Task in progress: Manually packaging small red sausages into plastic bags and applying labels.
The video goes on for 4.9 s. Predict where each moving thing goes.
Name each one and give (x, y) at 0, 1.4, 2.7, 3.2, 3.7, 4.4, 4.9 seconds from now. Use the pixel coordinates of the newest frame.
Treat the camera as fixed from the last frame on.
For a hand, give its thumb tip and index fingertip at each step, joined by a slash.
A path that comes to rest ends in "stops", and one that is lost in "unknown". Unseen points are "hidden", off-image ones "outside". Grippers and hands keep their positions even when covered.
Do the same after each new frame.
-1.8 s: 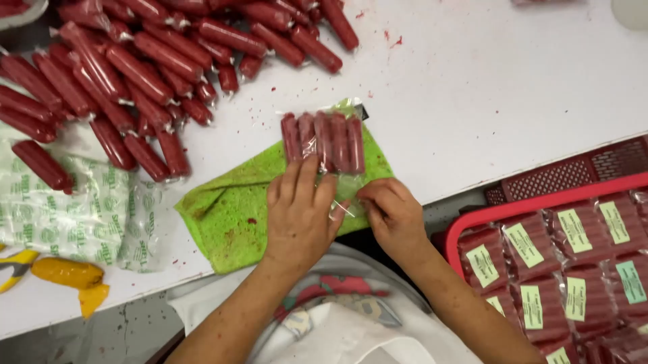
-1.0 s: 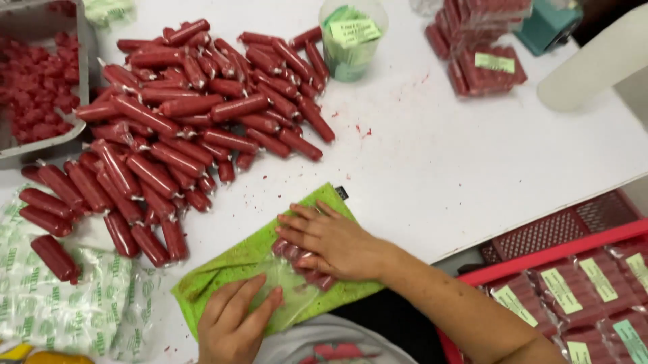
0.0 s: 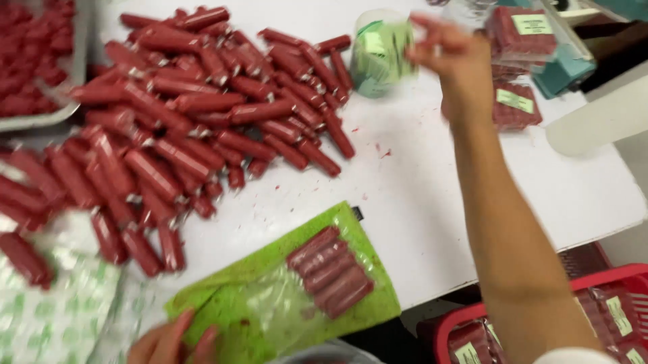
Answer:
clear plastic bag of sausages: (326, 275) (337, 275) (351, 253) (383, 266) (389, 277) (512, 126) (535, 95)
light green paper label: (401, 51) (352, 277) hidden hidden hidden (521, 130) (537, 89)
left hand: (209, 324)/(186, 312) (338, 350)/(314, 320) (343, 286)/(343, 278) (364, 287)/(373, 276) (394, 319)/(417, 294) (307, 309)/(302, 265) (331, 299)/(335, 280)
right hand: (404, 51)/(420, 52) (297, 264)/(284, 254) (388, 257)/(394, 246) (448, 328)/(441, 226) (411, 264)/(413, 209) (546, 126)/(612, 92) (565, 73)/(586, 41)

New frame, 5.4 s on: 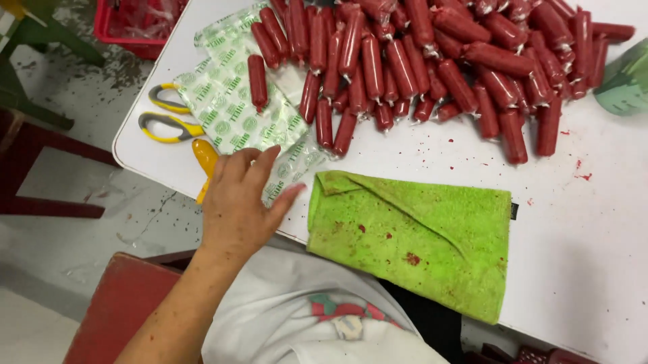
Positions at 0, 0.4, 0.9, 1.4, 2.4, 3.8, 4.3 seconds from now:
clear plastic bag: hidden (276, 146) (316, 213) (465, 241) (486, 223) (509, 216) (514, 218)
left hand: (299, 185)/(280, 149) (264, 164)/(265, 157) (269, 258)/(296, 166) (445, 216)/(411, 191) (362, 143)/(355, 106) (403, 94)/(388, 76) (417, 239)/(444, 218)

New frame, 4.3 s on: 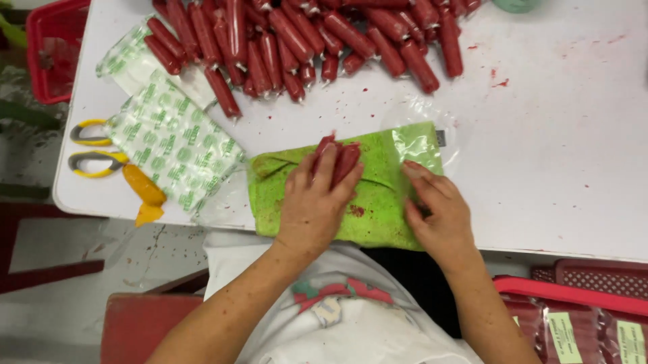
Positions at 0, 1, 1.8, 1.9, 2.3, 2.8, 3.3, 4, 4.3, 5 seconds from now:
clear plastic bag: (423, 140) (384, 147) (389, 161) (386, 156) (386, 151) (362, 163) (346, 160) (303, 175) stops
bunch of red sausages: (337, 160) (363, 193) (367, 176) (374, 174) (396, 154) (367, 168) (361, 162) (328, 163) stops
red sausage: hidden hidden hidden hidden (453, 36) (453, 36) (443, 30) (334, 159) (295, 183) (319, 170)
yellow-wrapped small knife: (144, 187) (144, 187) (144, 187) (144, 187) (144, 187) (144, 187) (144, 187) (141, 181) (184, 192) (295, 190)
left hand: (348, 190)/(358, 161) (365, 224)/(379, 185) (355, 214)/(375, 146) (356, 217)/(372, 147) (356, 187)/(361, 131) (364, 200)/(354, 188) (291, 219)/(327, 195) (140, 185)/(121, 189) (170, 200)/(154, 174) (255, 190)/(266, 186)
right hand: (409, 199)/(404, 170) (400, 215)/(376, 162) (375, 211)/(359, 155) (366, 213)/(351, 163) (344, 221)/(325, 202) (387, 173)/(391, 152) (412, 70)/(420, 51) (344, 172)/(341, 147) (310, 186)/(308, 158) (320, 185)/(320, 158)

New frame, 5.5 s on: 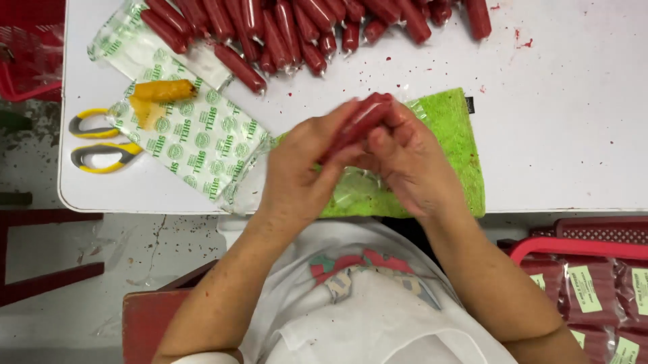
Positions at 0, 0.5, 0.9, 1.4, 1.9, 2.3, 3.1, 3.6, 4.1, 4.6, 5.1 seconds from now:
clear plastic bag: (362, 182) (383, 142) (375, 147) (407, 122) (408, 127) (397, 124) (454, 135) (424, 146) (421, 158) (421, 158) (418, 150)
bunch of red sausages: (384, 134) (390, 138) (392, 137) (409, 116) (410, 121) (402, 110) (456, 125) (435, 145) (429, 156) (429, 156) (433, 144)
red sausage: (356, 126) (362, 153) (362, 150) hidden hidden hidden hidden hidden hidden hidden hidden
light green paper label: hidden hidden hidden hidden hidden hidden hidden outside outside (460, 78) (366, 167)
left hand: (357, 157)/(347, 102) (355, 173)/(359, 148) (331, 176)/(325, 162) (394, 172)/(381, 163) (366, 182)/(360, 175) (366, 188)/(369, 172) (436, 169)/(450, 155) (369, 181)/(375, 147) (354, 157)/(356, 131) (444, 96)/(430, 67) (361, 173)/(350, 171)
right hand: (378, 133)/(372, 105) (446, 133)/(422, 98) (474, 99)/(456, 92) (457, 81)/(440, 68) (386, 167)/(371, 139) (405, 145)/(397, 121) (453, 180)/(444, 168) outside outside (461, 91)/(468, 87) (444, 192)/(440, 103)

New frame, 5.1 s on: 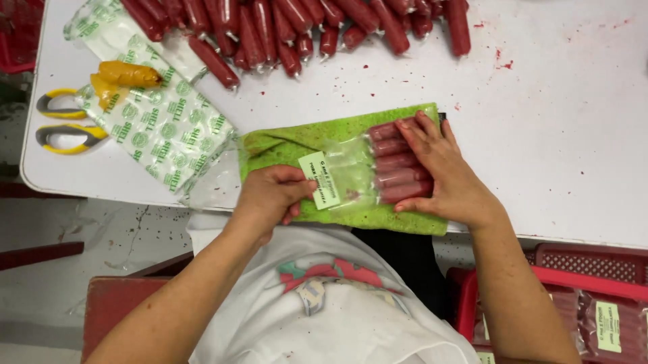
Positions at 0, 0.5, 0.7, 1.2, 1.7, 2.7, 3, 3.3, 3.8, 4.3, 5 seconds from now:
clear plastic bag: (385, 167) (387, 166) (388, 163) (381, 161) (389, 172) (416, 185) (373, 178) (555, 131) outside hidden hidden
bunch of red sausages: (401, 162) (396, 163) (397, 159) (404, 159) (412, 176) (411, 193) (369, 180) (550, 132) outside hidden hidden
light green paper label: (319, 180) (391, 166) (416, 159) (406, 160) (408, 167) hidden hidden (595, 116) outside hidden hidden
left hand: (317, 185)/(307, 183) (384, 168)/(376, 170) (400, 162)/(390, 166) (317, 138)/(326, 129) (350, 212)/(348, 208) (382, 213)/(434, 191) (383, 196)/(400, 162) (358, 202)/(363, 153) (343, 206)/(347, 176) (351, 190)/(367, 172) (152, 147)/(150, 144)
right hand: (392, 213)/(396, 124) (403, 204)/(410, 123) (404, 196)/(408, 130) (400, 199)/(399, 132) (372, 147)/(366, 130) (455, 172)/(503, 114) (412, 190)/(470, 127) (625, 127)/outside outside (575, 77)/(574, 69) (171, 177)/(167, 171)

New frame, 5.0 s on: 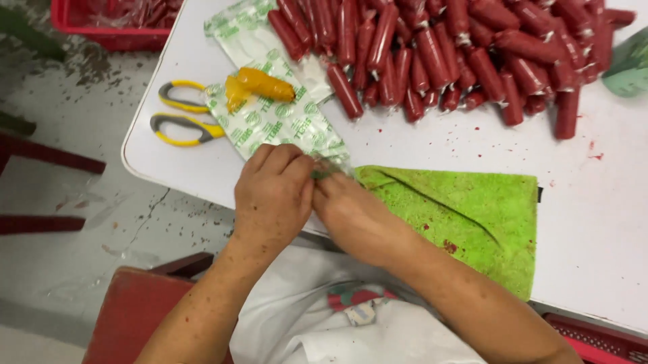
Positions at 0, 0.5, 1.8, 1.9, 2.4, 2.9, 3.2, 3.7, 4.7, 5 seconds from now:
clear plastic bag: (326, 170) (421, 258) (568, 226) (556, 215) (561, 217) (567, 212) (569, 217) (580, 218) (599, 247) (595, 245)
bunch of red sausages: hidden hidden (459, 173) (465, 219) (443, 226) (443, 226) (443, 226) (458, 214) (467, 253) (473, 244)
left hand: (310, 169)/(312, 165) (379, 258)/(394, 224) (471, 204)/(496, 155) (478, 253)/(506, 214) (425, 117)/(434, 86) (466, 119)/(468, 109) (449, 94)/(458, 74) (483, 245)/(503, 233) (500, 274)/(493, 239) (498, 257)/(506, 234)
right hand: (315, 200)/(306, 191) (503, 261)/(466, 251) (563, 261)/(560, 253) (541, 260)/(528, 249) (541, 267)/(522, 248) (536, 264)/(520, 246) (532, 265)/(524, 246) (526, 256)/(528, 240) (505, 281)/(516, 234) (500, 272)/(521, 234)

